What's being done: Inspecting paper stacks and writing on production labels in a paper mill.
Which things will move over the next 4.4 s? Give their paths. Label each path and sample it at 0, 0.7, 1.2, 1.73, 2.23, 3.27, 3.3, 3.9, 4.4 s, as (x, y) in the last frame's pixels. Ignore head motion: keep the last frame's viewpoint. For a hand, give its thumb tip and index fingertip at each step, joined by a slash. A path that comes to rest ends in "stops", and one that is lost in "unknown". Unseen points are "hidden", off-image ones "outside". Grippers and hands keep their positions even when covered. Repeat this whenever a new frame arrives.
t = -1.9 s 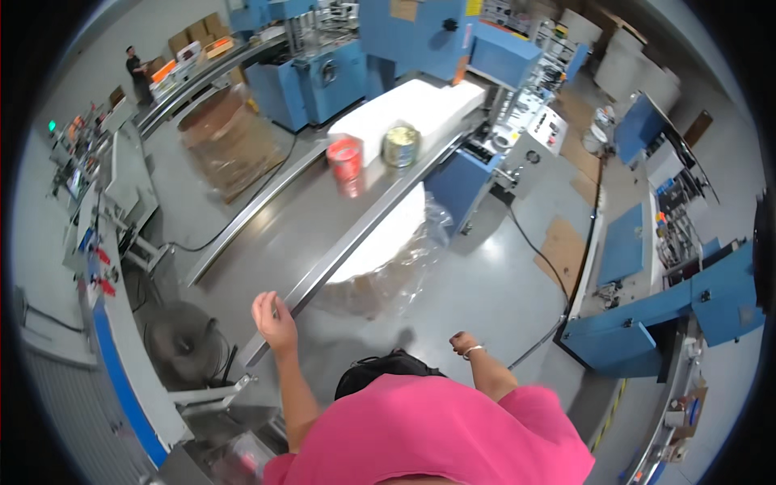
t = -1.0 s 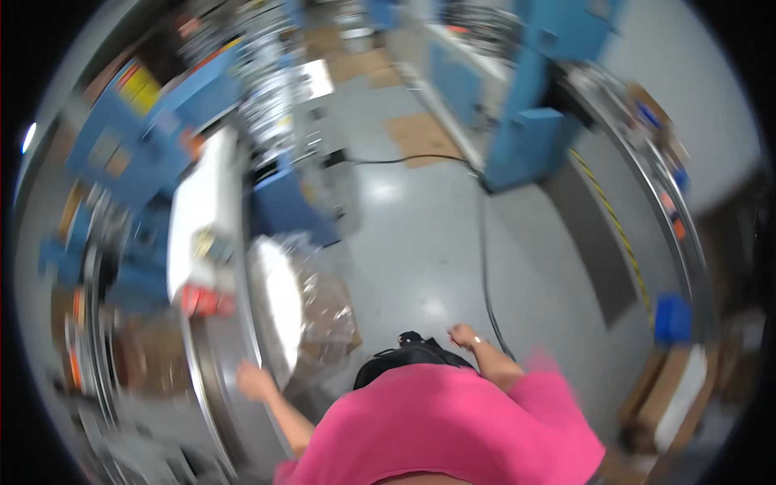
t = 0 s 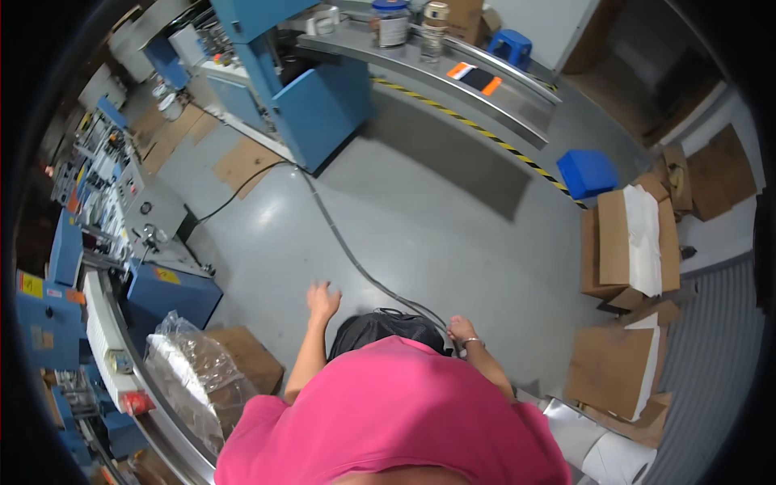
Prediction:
blue ballpoint pen: hidden (458, 75) (458, 75) (458, 75) (481, 96) (486, 88) (487, 88) (491, 75) (511, 64)
black smartphone: (477, 79) (477, 79) (477, 79) (477, 79) (500, 94) (513, 99) stops
white paper form: (464, 73) (464, 73) (464, 73) (464, 73) (464, 73) (494, 103) (494, 102) (498, 99) (499, 98)
orange printed packaging sheet: (474, 79) (474, 79) (474, 79) (474, 79) (491, 98) (493, 116) (494, 116) (487, 119) (487, 119)
left hand: (336, 295)/(323, 285) (484, 149)/(482, 139) (500, 109)/(489, 95) (486, 110)/(459, 98) (516, 133)/(491, 114) (516, 131)/(501, 113) (516, 131)/(501, 113) (521, 128)/(503, 110) (524, 126)/(500, 106)
right hand: (446, 325)/(444, 323) (545, 239)/(545, 238) (533, 106)/(530, 102) (457, 76)/(450, 72) (477, 101)/(471, 100) (485, 101)/(476, 97) (485, 100)/(476, 97) (487, 89)/(477, 85) (508, 80)/(501, 76)

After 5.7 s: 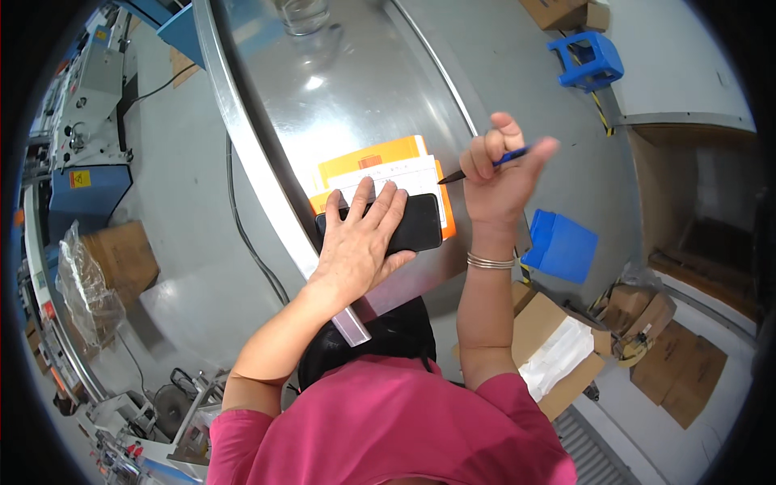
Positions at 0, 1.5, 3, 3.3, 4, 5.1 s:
blue ballpoint pen: (487, 165) (470, 188) (474, 190) (474, 188) (475, 190) (465, 192)
black smartphone: (381, 227) hidden (384, 243) hidden hidden (383, 238)
right hand: (540, 138)/(496, 135) (435, 166)/(452, 175) (440, 165)/(456, 175) (440, 165)/(457, 175) (441, 165)/(458, 175) (432, 168)/(447, 175)

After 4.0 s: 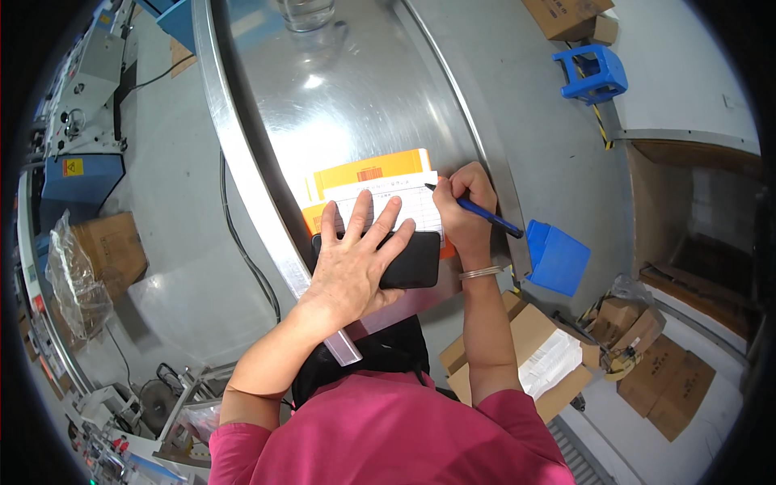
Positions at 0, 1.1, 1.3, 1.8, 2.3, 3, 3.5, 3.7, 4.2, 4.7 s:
blue ballpoint pen: (475, 210) (464, 209) (462, 206) (480, 217) (498, 225) (525, 197) (376, 153) (381, 136) (376, 113) (375, 116)
black smartphone: hidden (376, 252) (377, 250) (379, 244) (381, 239) (377, 239) (376, 233) (376, 230) (376, 228) (381, 213)
right hand: (441, 181)/(459, 193) (432, 183)/(447, 191) (429, 182)/(444, 190) (459, 196)/(473, 190) (483, 201)/(493, 192) (515, 166)/(487, 158) (386, 167)/(375, 144) (388, 158)/(375, 134) (386, 144)/(372, 120) (387, 147)/(371, 122)

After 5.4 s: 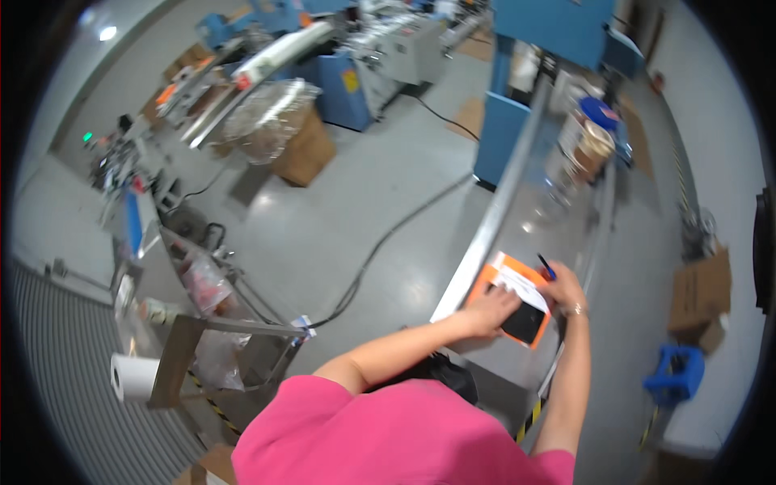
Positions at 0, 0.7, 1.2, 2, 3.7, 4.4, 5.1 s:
blue ballpoint pen: (549, 270) (539, 250) (541, 258) (541, 257) (540, 257) (538, 262) (587, 271)
black smartphone: (509, 314) (490, 318) (478, 347) (473, 353) (479, 346) (497, 315) (494, 327)
white paper form: (519, 287) (511, 292) (502, 320) (495, 326) (499, 320) (512, 289) (514, 292)
left hand: (497, 332)/(514, 297) (481, 337)/(500, 298) (468, 366)/(487, 327) (460, 373)/(482, 336) (466, 364)/(487, 328) (488, 335)/(502, 297) (476, 345)/(497, 305)
right hand: (536, 286)/(539, 271) (527, 268)/(534, 265) (528, 272)/(536, 271) (528, 271)/(536, 269) (527, 270)/(536, 267) (521, 281)/(535, 268) (568, 254)/(561, 259)

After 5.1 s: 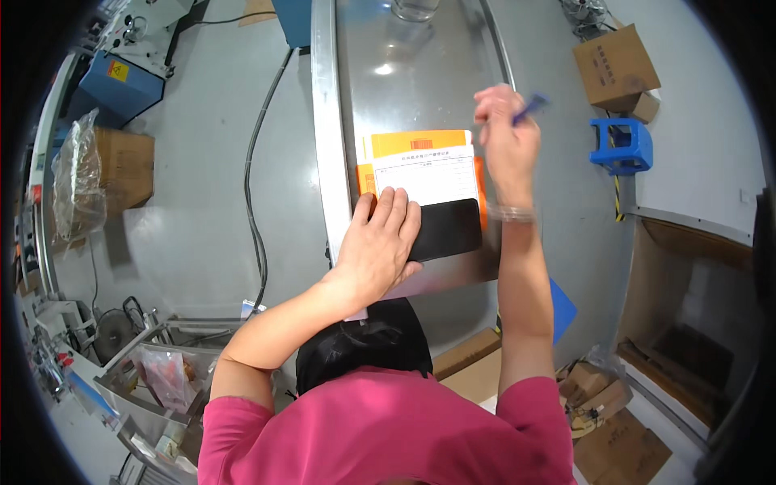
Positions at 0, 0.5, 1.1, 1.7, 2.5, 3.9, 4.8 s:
blue ballpoint pen: (524, 113) (462, 183) (455, 192) (457, 193) (458, 193) stops
right hand: (485, 98)/(473, 104) (418, 173)/(433, 170) (416, 177)/(431, 181) (419, 175)/(433, 181) (420, 176)/(436, 182) (424, 176)/(439, 181) (427, 176)/(442, 182)

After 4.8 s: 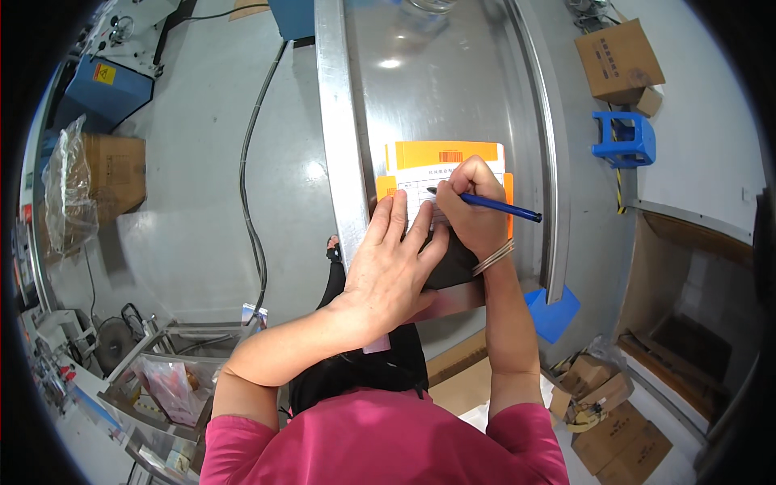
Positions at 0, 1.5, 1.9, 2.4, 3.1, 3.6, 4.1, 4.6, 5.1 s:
blue ballpoint pen: (485, 202) (489, 202) (495, 201) (489, 199) (532, 202) (537, 240) (507, 169) (490, 215) (491, 232)
black smartphone: (438, 257) hidden (438, 260) (435, 258) (435, 256) (439, 248) (437, 241) (444, 276) (444, 288)
white paper form: (438, 198) (438, 198) (438, 198) (438, 198) (438, 198) (438, 198) (440, 190) (439, 230) (440, 249)
right hand: (443, 184)/(461, 192) (445, 187)/(465, 192) (449, 183)/(470, 190) (446, 185)/(464, 191) (494, 173)/(515, 176) (518, 227)/(527, 209) (495, 160)/(491, 139) (479, 230)/(476, 221) (480, 249)/(477, 239)

